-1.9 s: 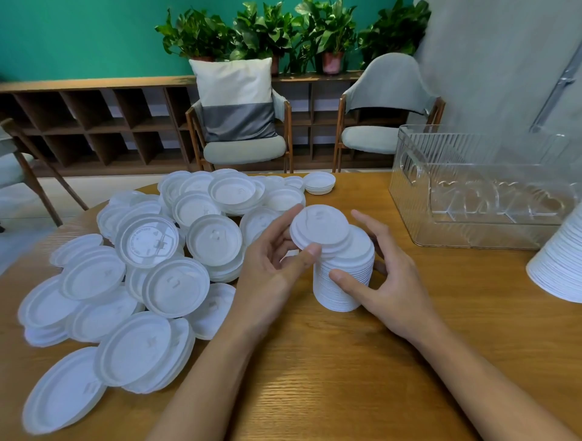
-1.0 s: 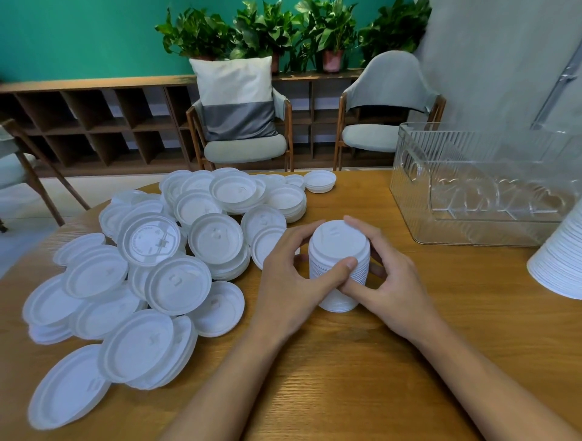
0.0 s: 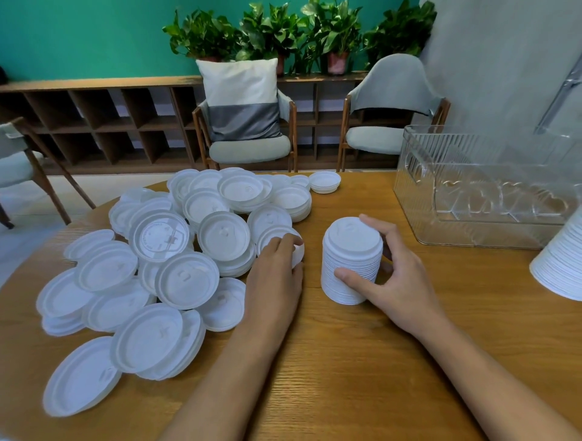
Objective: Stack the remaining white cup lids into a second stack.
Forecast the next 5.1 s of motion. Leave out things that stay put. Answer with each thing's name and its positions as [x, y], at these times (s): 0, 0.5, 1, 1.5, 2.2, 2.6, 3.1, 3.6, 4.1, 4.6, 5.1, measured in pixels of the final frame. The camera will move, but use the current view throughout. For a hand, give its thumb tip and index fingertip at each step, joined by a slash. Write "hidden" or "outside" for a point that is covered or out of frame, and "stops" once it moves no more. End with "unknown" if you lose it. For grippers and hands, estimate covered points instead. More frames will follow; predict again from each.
tall stack of white cup lids: [350, 266] [352, 266] [353, 266] [343, 274] [343, 275] [357, 265] [361, 264] [359, 267] [353, 274] [349, 277] [348, 275]
white cup lid: [281, 244] [304, 229] [305, 216] [338, 241] [342, 246] [361, 237] [361, 237] [361, 237] hidden hidden hidden
white cup lid: hidden hidden [308, 262] [308, 262] [308, 262] [308, 262] [297, 252] [309, 225] [347, 235] [349, 243] [350, 245]
left hand: [299, 263]/[300, 242] [303, 248]/[302, 232] [290, 223]/[283, 200] [312, 227]/[324, 224] [359, 261]/[331, 227] [320, 245]/[319, 242] [313, 265]/[314, 253] [306, 240]/[294, 204] [341, 245]/[328, 217] [354, 256]/[333, 217] [362, 261]/[336, 229]
right hand: [339, 276]/[359, 220] [344, 272]/[361, 219] [346, 268]/[361, 220] [334, 275]/[352, 213] [334, 286]/[343, 226] [343, 271]/[361, 221] [347, 268]/[367, 220] [352, 267]/[364, 222] [341, 273]/[364, 208] [338, 279]/[355, 214] [341, 288]/[349, 226]

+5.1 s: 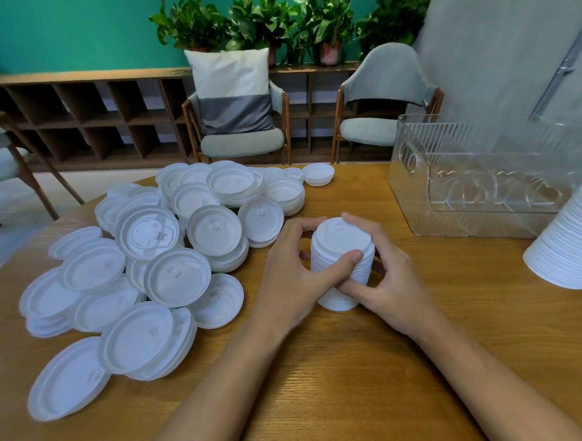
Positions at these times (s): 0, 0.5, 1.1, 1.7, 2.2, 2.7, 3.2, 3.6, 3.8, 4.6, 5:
tall stack of white cup lids: [342, 268] [343, 264] [346, 263] [347, 263] [348, 262] [350, 262] [350, 262] [340, 265] [341, 264] [351, 258] [352, 257]
white cup lid: [261, 219] [261, 219] [271, 227] [279, 234] [284, 233] [283, 233] [299, 209] [337, 230] [339, 232] [354, 227] [354, 227]
left hand: [356, 254]/[329, 221] [309, 229]/[307, 216] [287, 259]/[289, 247] [296, 259]/[296, 242] [299, 252]/[296, 246] [304, 258]/[295, 256] [279, 210]/[275, 204] [317, 218]/[322, 213] [336, 230]/[327, 215] [307, 244]/[301, 233] [297, 253]/[302, 240]
right hand: [335, 281]/[342, 218] [330, 274]/[345, 217] [335, 273]/[351, 214] [335, 271]/[350, 212] [336, 271]/[351, 213] [337, 271]/[353, 214] [345, 259]/[353, 213] [332, 265]/[351, 202] [334, 264]/[345, 210] [339, 267]/[354, 211] [339, 267]/[355, 211]

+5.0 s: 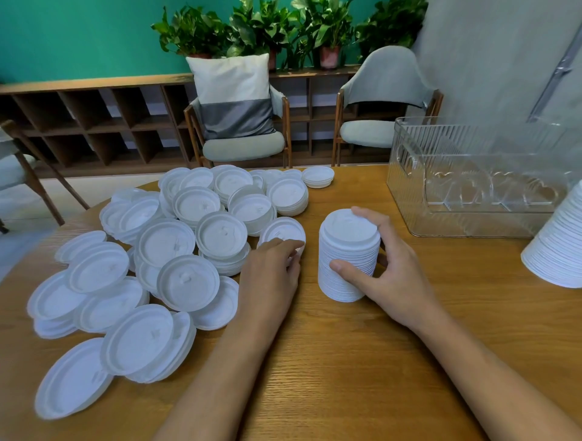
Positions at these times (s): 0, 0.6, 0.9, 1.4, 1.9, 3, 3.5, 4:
tall stack of white cup lids: [348, 258] [348, 258] [348, 260] [340, 269] [339, 270] [340, 269] [350, 258] [350, 260]
white cup lid: [282, 235] [295, 225] [294, 210] [332, 235] [332, 235] [338, 236] [352, 227] [352, 227]
white cup lid: hidden hidden [286, 247] [286, 247] [286, 247] [286, 247] [284, 241] [297, 219]
left hand: [296, 255]/[301, 242] [301, 236]/[294, 227] [271, 213]/[269, 200] [310, 228]/[318, 214] [341, 248]/[320, 208] [324, 234]/[326, 219] [296, 257]/[302, 245] [294, 226]/[278, 201]
right hand: [336, 268]/[351, 213] [337, 267]/[352, 212] [340, 264]/[353, 214] [332, 270]/[344, 209] [327, 274]/[347, 206] [322, 283]/[339, 221] [337, 270]/[354, 212] [341, 261]/[354, 213]

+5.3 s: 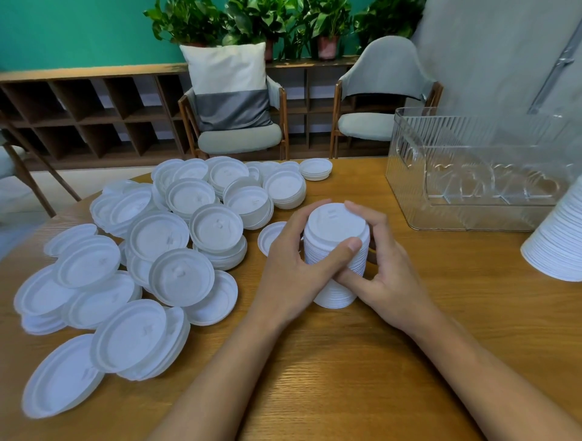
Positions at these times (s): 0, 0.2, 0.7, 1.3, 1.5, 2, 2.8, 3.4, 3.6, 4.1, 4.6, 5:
tall stack of white cup lids: [336, 261] [336, 261] [341, 258] [348, 253] [354, 250] [351, 252] [337, 261] stops
white cup lid: [336, 225] [338, 227] [352, 219] [352, 219] [352, 219] [352, 219] hidden hidden hidden hidden hidden hidden
white cup lid: [275, 238] [275, 238] [275, 238] [283, 234] [299, 231] [310, 205] [339, 225] [337, 224] [338, 224] [337, 227] [336, 228] [341, 225]
left hand: [353, 239]/[332, 203] [355, 243]/[335, 207] [314, 224]/[317, 201] [288, 255]/[298, 235] [296, 244]/[300, 221] [288, 212]/[279, 185] [342, 242]/[323, 201] [345, 238]/[326, 199] [353, 235]/[335, 200] [354, 239]/[338, 207] [346, 244]/[326, 203] [267, 225]/[267, 217]
right hand: [328, 268]/[345, 207] [325, 269]/[345, 210] [326, 266]/[353, 206] [335, 263]/[361, 202] [340, 260]/[367, 201] [341, 249]/[365, 202] [331, 265]/[352, 194] [331, 264]/[344, 201] [332, 264]/[345, 202] [333, 267]/[345, 207] [324, 276]/[341, 210] [320, 274]/[344, 207]

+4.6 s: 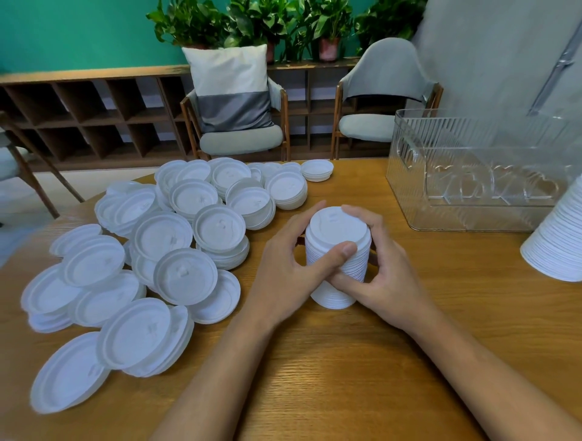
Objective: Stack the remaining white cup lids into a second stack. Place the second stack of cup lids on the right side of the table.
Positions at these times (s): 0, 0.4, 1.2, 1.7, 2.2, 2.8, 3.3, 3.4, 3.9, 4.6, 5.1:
tall stack of white cup lids: [337, 261] [338, 259] [338, 259] [340, 259] [349, 255] [346, 255] [346, 256] [346, 256] [356, 253] [504, 244] [530, 230]
white cup lid: [219, 228] [219, 228] [236, 228] [264, 223] [300, 188] [353, 221] [351, 224] [350, 223] [359, 221] [527, 210] [554, 195]
left hand: [347, 244]/[327, 204] [270, 226]/[270, 217] [242, 251]/[250, 237] [275, 242]/[276, 232] [275, 188]/[279, 175] [346, 225]/[336, 196] [352, 239]/[335, 207] [352, 239]/[337, 209] [334, 233]/[331, 204] [341, 243]/[355, 250] [339, 244]/[351, 249]
right hand: [326, 275]/[343, 211] [322, 273]/[346, 207] [327, 274]/[344, 209] [328, 274]/[346, 210] [343, 255]/[358, 205] [340, 254]/[357, 200] [340, 257]/[354, 203] [335, 262]/[352, 205] [333, 284]/[369, 210] [470, 265]/[546, 198] [497, 250]/[581, 186]

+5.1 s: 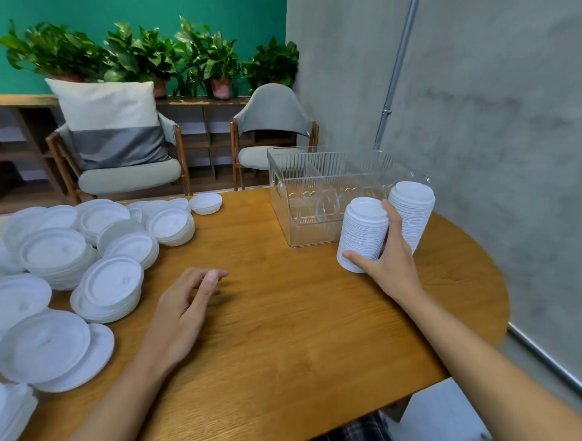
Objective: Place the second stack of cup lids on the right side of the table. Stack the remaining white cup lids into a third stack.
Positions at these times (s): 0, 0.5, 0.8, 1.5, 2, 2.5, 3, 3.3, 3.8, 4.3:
white cup lid: outside outside outside outside outside outside [122, 358] [188, 322] [211, 291] [206, 281]
small pile of white cup lids: [15, 414] [15, 414] [15, 414] [15, 414] [15, 414] outside [127, 374] [191, 335] [231, 302] [233, 306]
left hand: [210, 273]/[229, 274] [218, 277]/[231, 277] [219, 278]/[230, 278] [193, 328]/[197, 308] outside outside [114, 402]/[99, 368] [174, 362]/[164, 338] [212, 321]/[194, 316] [192, 298]/[182, 264]
right hand: [345, 255]/[382, 201] [345, 255]/[393, 200] [349, 265]/[396, 211] [213, 318]/[228, 261] [15, 401]/[31, 336] outside [143, 363]/[132, 357] [201, 329]/[190, 315] [232, 306]/[223, 276] [225, 310]/[226, 254]

